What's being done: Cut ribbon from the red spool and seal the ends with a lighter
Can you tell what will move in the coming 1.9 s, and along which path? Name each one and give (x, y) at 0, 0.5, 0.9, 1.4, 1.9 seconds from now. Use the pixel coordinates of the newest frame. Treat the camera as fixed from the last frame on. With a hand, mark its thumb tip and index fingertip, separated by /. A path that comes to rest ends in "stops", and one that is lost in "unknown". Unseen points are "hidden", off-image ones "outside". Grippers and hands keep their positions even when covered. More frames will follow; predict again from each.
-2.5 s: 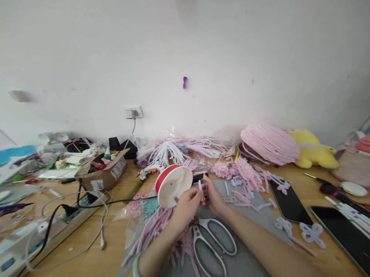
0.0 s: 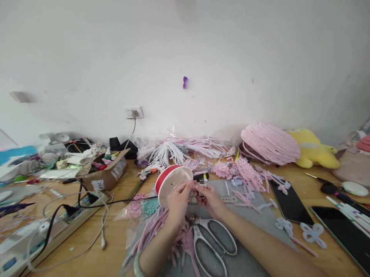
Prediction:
small red lighter: (202, 195) (205, 193) stops
short pale pink ribbon piece: (193, 184) (197, 179) (197, 187) (206, 196) (203, 195)
left hand: (194, 181)/(198, 183) (196, 182)/(199, 193) (195, 189)/(197, 188) (207, 191)/(205, 201) (205, 190)/(204, 200)
right hand: (195, 185)/(196, 192) (199, 180)/(203, 186) (198, 187)/(203, 190) (207, 174)/(205, 191) (203, 180)/(202, 191)

